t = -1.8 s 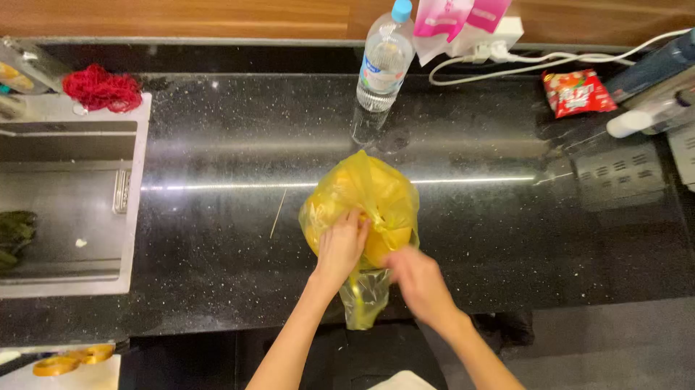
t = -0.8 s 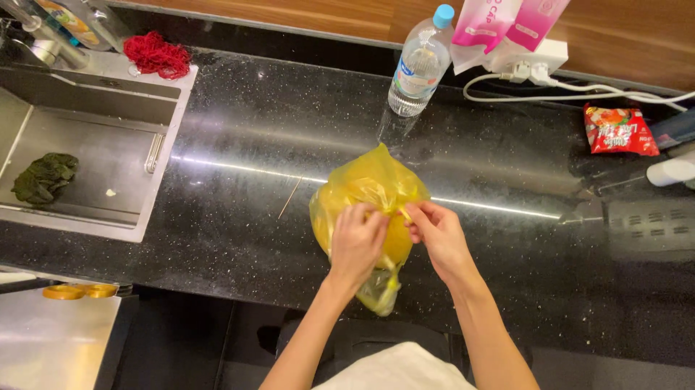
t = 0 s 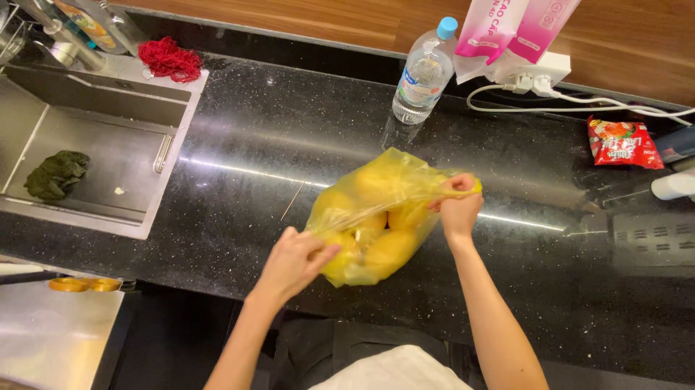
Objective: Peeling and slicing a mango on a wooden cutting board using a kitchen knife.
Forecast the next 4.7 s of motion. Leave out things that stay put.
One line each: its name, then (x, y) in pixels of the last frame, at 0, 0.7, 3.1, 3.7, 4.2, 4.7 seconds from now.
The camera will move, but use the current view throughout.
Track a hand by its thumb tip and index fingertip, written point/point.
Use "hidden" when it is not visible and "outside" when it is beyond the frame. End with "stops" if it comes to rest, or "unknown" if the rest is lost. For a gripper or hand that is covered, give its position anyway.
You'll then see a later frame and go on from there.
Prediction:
stainless steel fridge door: hidden hidden outside outside (234, 383) outside
left hand: (340, 251)/(326, 247) (314, 208)/(322, 155) outside (141, 381)/(129, 379) (42, 274)/(23, 269) (64, 323)/(50, 316)
right hand: (446, 182)/(445, 185) (374, 239)/(369, 221) (232, 359)/(255, 356) unknown

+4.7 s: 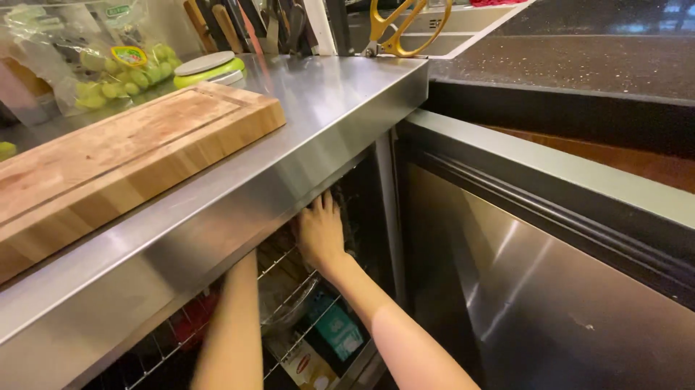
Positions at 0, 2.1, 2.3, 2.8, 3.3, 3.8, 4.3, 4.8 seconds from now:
thin, nearly empty yellow plastic bag: hidden (296, 61) (268, 8) (224, 24) outside (252, 28) outside (309, 89)
left hand: (244, 218)/(237, 208) (283, 50)/(268, 33) outside outside outside (237, 33)/(220, 54) (253, 31)/(257, 29) (291, 102)/(287, 108)
right hand: (298, 219)/(300, 192) (420, 350)/(423, 331) (394, 137)/(401, 123) outside/(331, 20) outside outside outside outside

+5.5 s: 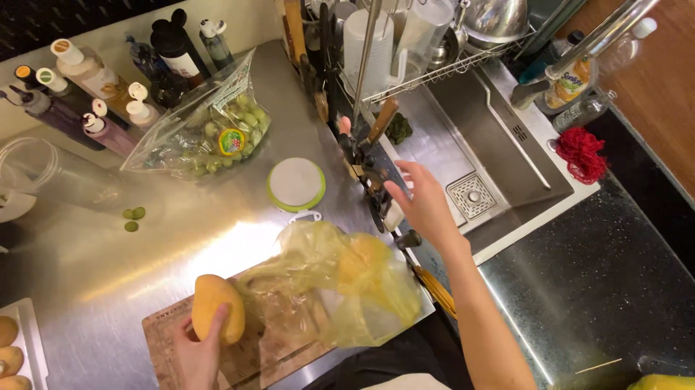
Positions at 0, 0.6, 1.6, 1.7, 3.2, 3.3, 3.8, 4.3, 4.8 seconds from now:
yellow mango: (218, 308) (208, 321) (202, 314) stops
left hand: (225, 310)/(203, 312) (205, 312)/(184, 313) (154, 365)/(150, 362) (153, 370)/(149, 365) (171, 323)/(175, 319) unknown
right hand: (395, 183)/(399, 168) (410, 235)/(419, 225) (429, 201)/(430, 203) (423, 191)/(424, 195) (328, 143)/(339, 118) (319, 131)/(329, 100) (357, 143)/(370, 126) (346, 136)/(352, 130) (581, 136)/(562, 114)

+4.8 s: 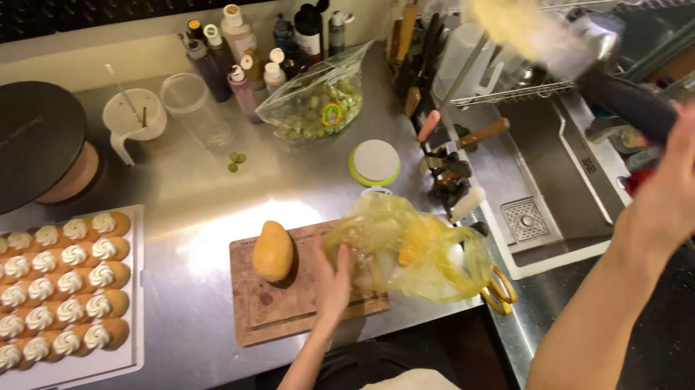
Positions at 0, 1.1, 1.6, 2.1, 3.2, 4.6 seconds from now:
thin, nearly empty yellow plastic bag: (410, 249) (412, 232) stops
yellow mango: (273, 251) (281, 242) (264, 254) (256, 257) (268, 256) (272, 274)
large black-handled kitchen knife: (576, 63) (343, 240) (209, 319) (180, 322) (185, 301) (217, 277)
left hand: (348, 247)/(322, 231) (292, 244)/(261, 229) (218, 237)/(260, 238) (207, 234)/(251, 241) (217, 244)/(254, 239) (223, 256)/(267, 253)
right hand: (686, 124)/(670, 105) (340, 290)/(336, 269) (258, 357)/(260, 312) (217, 367)/(230, 314) (222, 336)/(229, 285) (255, 326)/(267, 273)

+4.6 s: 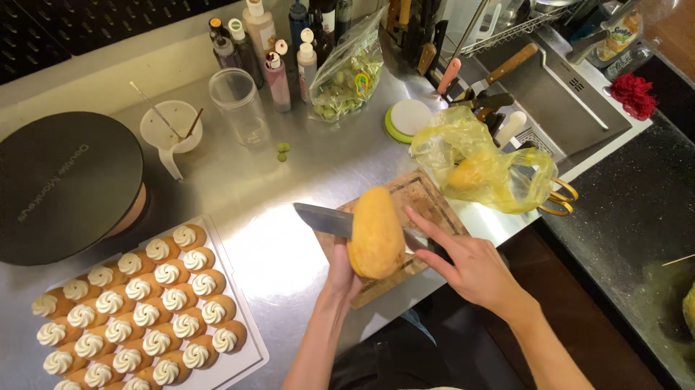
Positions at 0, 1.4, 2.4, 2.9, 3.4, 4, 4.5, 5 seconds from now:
yellow mango: (376, 232) (365, 230) (373, 247) (389, 222) (365, 209) (364, 227) (348, 236) (348, 234)
large black-handled kitchen knife: (364, 227) (363, 213) (414, 215) (452, 175) (435, 182) (397, 234) (394, 209) (342, 267)
left hand: (343, 219)/(374, 209) (331, 208)/(366, 199) (340, 255)/(397, 238) (406, 240)/(376, 214) (354, 207)/(367, 205) (385, 233)/(377, 230) (322, 215)/(357, 220) (323, 217)/(349, 208)
right hand: (417, 256)/(412, 208) (419, 238)/(420, 188) (453, 243)/(474, 193) (460, 217)/(474, 200) (449, 223)/(422, 230) (387, 271)/(390, 245) (426, 271)/(410, 246) (388, 298)/(386, 257)

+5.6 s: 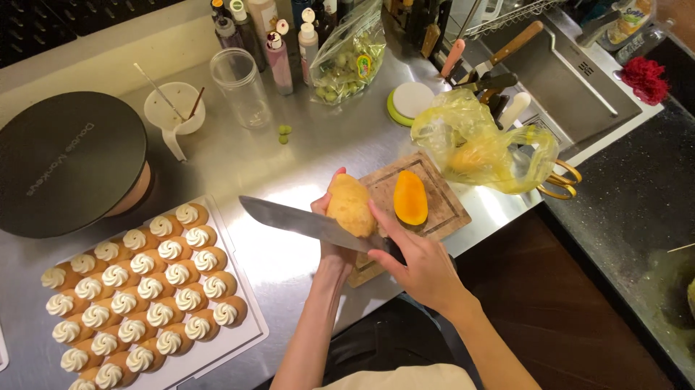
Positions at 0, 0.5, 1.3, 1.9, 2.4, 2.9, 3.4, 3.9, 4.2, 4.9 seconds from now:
yellow mango: (351, 206) (337, 204) (340, 206) (332, 208) (340, 210) (347, 211) (337, 216) (341, 217) (351, 215) (422, 185)
large black-handled kitchen knife: (320, 227) (338, 242) (345, 233) (366, 232) (362, 230) (353, 213) (355, 212) (356, 206) (363, 198) (453, 161)
left hand: (323, 196)/(343, 171) (310, 188)/(334, 160) (311, 193)/(330, 168) (306, 191)/(338, 170) (306, 196)/(331, 165) (303, 193)/(343, 163) (299, 192)/(345, 167) (305, 189)/(346, 164) (318, 201)/(355, 161) (419, 219)/(442, 179)
right hand: (371, 256)/(373, 203) (388, 265)/(392, 206) (386, 253)/(388, 198) (408, 253)/(410, 203) (395, 252)/(395, 200) (391, 237)/(389, 187) (395, 236)/(393, 186) (399, 232)/(402, 179) (406, 227)/(411, 171) (490, 181)/(525, 116)

